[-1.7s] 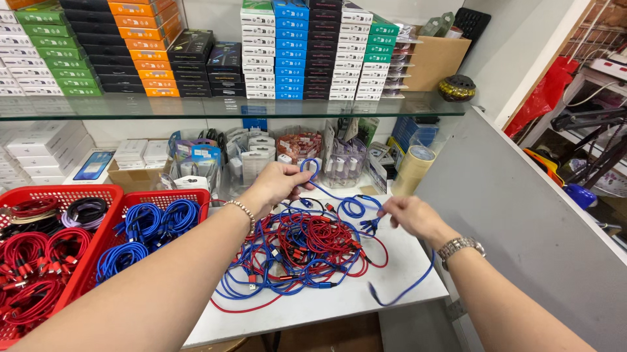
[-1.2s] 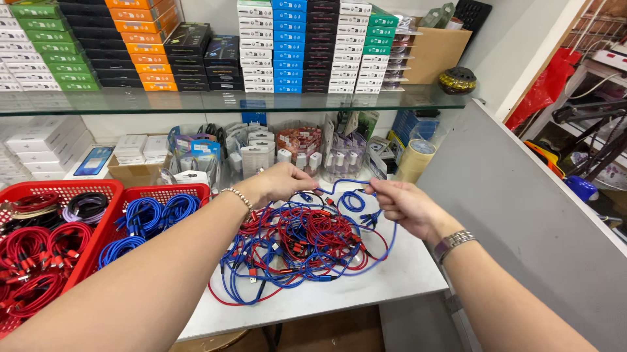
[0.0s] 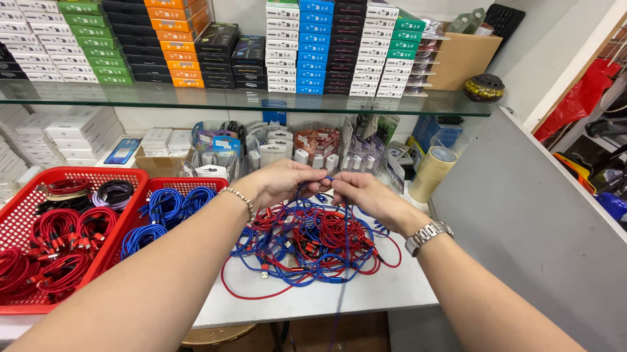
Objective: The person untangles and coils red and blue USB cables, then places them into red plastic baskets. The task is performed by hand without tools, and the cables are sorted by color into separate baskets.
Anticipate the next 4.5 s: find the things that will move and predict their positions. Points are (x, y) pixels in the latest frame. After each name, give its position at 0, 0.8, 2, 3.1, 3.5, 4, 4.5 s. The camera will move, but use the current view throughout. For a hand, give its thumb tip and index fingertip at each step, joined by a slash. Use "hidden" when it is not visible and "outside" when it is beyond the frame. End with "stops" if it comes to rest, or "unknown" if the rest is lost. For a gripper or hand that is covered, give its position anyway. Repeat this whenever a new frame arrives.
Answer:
blue braided USB cable: (335, 186) (358, 191) (323, 147) (304, 168) (332, 182) (317, 189) (321, 164)
left hand: (326, 172)/(330, 181) (340, 185)/(347, 198) (304, 112)/(320, 113) (318, 147)/(319, 156) (329, 151)/(340, 165) (311, 178)/(310, 197) (324, 133)/(333, 141)
right hand: (337, 185)/(336, 193) (345, 176)/(344, 190) (358, 196)/(351, 198) (314, 205)/(300, 217) (357, 174)/(351, 180) (352, 180)/(338, 187) (321, 206)/(307, 213)

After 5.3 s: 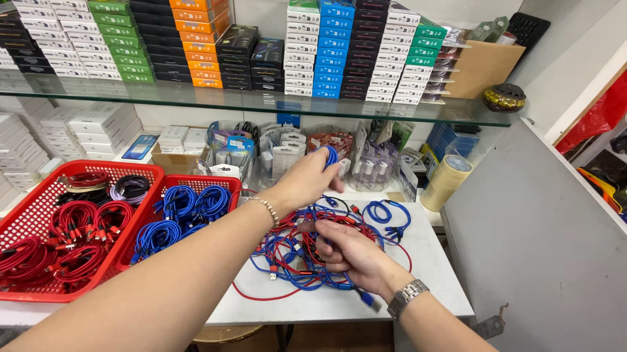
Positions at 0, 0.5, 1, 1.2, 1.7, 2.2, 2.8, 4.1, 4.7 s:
blue braided USB cable: (328, 166) (336, 212) (333, 199) (343, 191) (343, 199) (302, 194) (194, 216) (197, 236) (197, 236)
red braided USB cable: hidden hidden hidden hidden hidden hidden hidden (325, 232) (363, 219)
left hand: (343, 165)/(337, 171) (335, 177)/(334, 192) (326, 191)/(329, 194) (328, 184)/(335, 188) (335, 196)/(339, 199) (292, 195)/(288, 190) (185, 221)/(179, 214) (303, 209)/(299, 205) (332, 218)/(328, 221)
right hand: (323, 225)/(305, 231) (354, 192)/(341, 196) (356, 205)/(346, 205) (364, 193)/(357, 193) (343, 204)/(336, 202) (314, 192)/(304, 185) (213, 213)/(210, 206) (327, 222)/(331, 216) (361, 223)/(365, 214)

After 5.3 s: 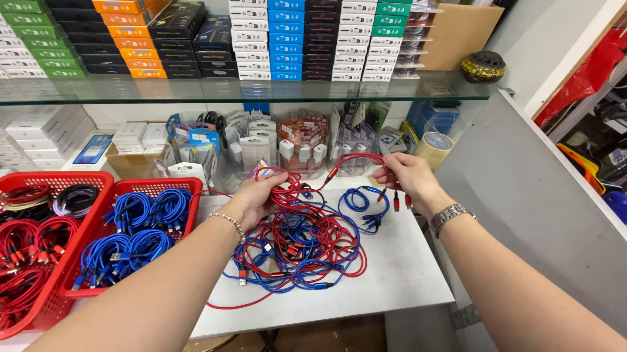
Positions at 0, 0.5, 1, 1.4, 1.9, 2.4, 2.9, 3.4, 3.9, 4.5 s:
red braided USB cable: (318, 181) (286, 193) (348, 185) (380, 186) (315, 187) (353, 189) (333, 193) (393, 153) (337, 169) (356, 184)
left hand: (283, 175)/(284, 179) (278, 185)/(283, 189) (286, 195)/(288, 200) (256, 203)/(260, 215) (309, 184)/(312, 193) (272, 166)/(286, 175) (313, 177)/(317, 186) (299, 204)/(297, 204) (328, 182)/(335, 188) (341, 199)/(345, 209)
right hand: (390, 158)/(382, 166) (373, 191)/(378, 182) (366, 179)/(361, 175) (416, 173)/(412, 166) (315, 211)/(314, 197) (360, 177)/(353, 181) (342, 190)/(331, 184) (408, 129)/(408, 136) (385, 149)/(385, 147) (369, 148)/(359, 148)

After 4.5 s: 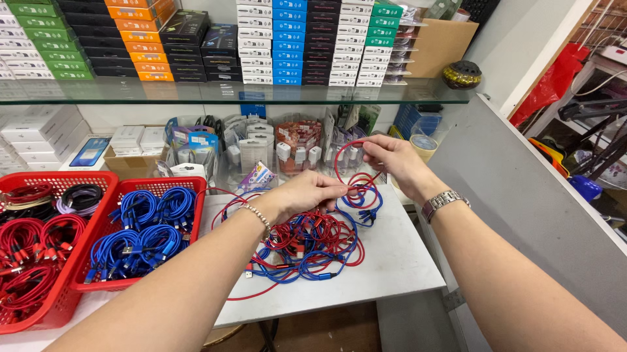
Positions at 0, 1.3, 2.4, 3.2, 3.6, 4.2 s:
red braided USB cable: (357, 178) (357, 177) (356, 187) (332, 191) (325, 189) (344, 191)
left hand: (344, 191)/(346, 200) (320, 184)/(324, 190) (341, 167)/(349, 173) (316, 166)/(321, 168) (312, 157)/(315, 171) (320, 213)/(316, 211)
right hand: (367, 144)/(358, 145) (411, 131)/(410, 142) (345, 174)/(338, 182) (339, 204)/(331, 200) (333, 206)/(331, 204) (356, 181)/(356, 187)

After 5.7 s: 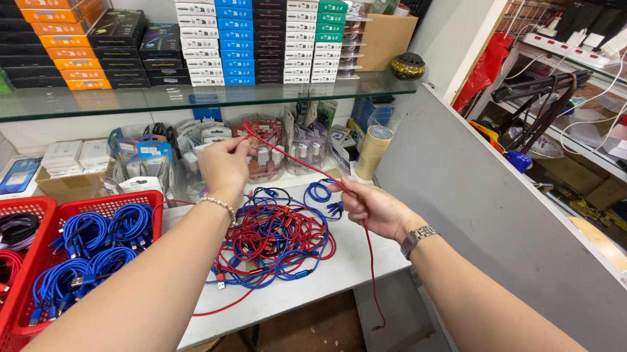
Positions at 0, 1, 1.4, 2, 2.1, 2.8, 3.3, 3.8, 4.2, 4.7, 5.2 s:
red braided USB cable: (299, 162) (320, 181) (300, 181) (316, 173) (329, 171) (291, 131) (252, 180) (274, 154) (274, 164) (274, 143) (291, 170)
left hand: (248, 143)/(250, 141) (282, 197)/(288, 202) (287, 174)/(284, 186) (284, 177)/(281, 191) (280, 179)/(280, 193) (252, 135)/(271, 145) (240, 171)/(246, 180) (257, 113)/(272, 119) (270, 165)/(276, 175) (273, 117)/(285, 118) (281, 143)/(291, 163)
right hand: (344, 177)/(329, 190) (347, 174)/(347, 179) (308, 192)/(292, 196) (337, 168)/(330, 180) (350, 163)/(342, 176) (334, 147)/(329, 152) (275, 176)/(256, 194) (286, 189)/(274, 199) (322, 137)/(303, 148) (289, 201)/(273, 212) (342, 155)/(335, 162)

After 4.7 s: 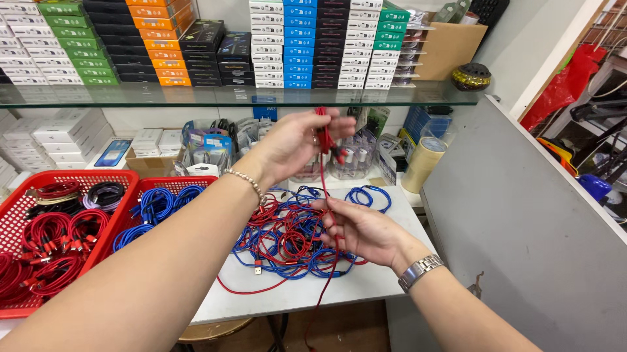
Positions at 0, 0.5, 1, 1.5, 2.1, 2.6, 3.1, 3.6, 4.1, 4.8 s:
red braided USB cable: (325, 142) (339, 169) (319, 183) (327, 165) (312, 196) (313, 158) (306, 188) (318, 189) (313, 188) (278, 197)
left hand: (327, 118)/(339, 119) (333, 142)/(340, 162) (327, 175)/(319, 190) (322, 135)/(334, 145) (318, 186)/(309, 210) (310, 128)/(320, 132) (308, 174)/(315, 183) (315, 173)/(320, 182) (308, 177)/(306, 187) (275, 186)/(276, 193)
right hand: (334, 199)/(317, 207) (391, 160)/(383, 166) (335, 200)/(320, 209) (354, 202)/(342, 207) (369, 177)/(359, 187) (309, 207)/(305, 209) (317, 181)/(318, 182) (331, 171)/(323, 177) (327, 183)/(320, 184) (287, 196)/(276, 189)

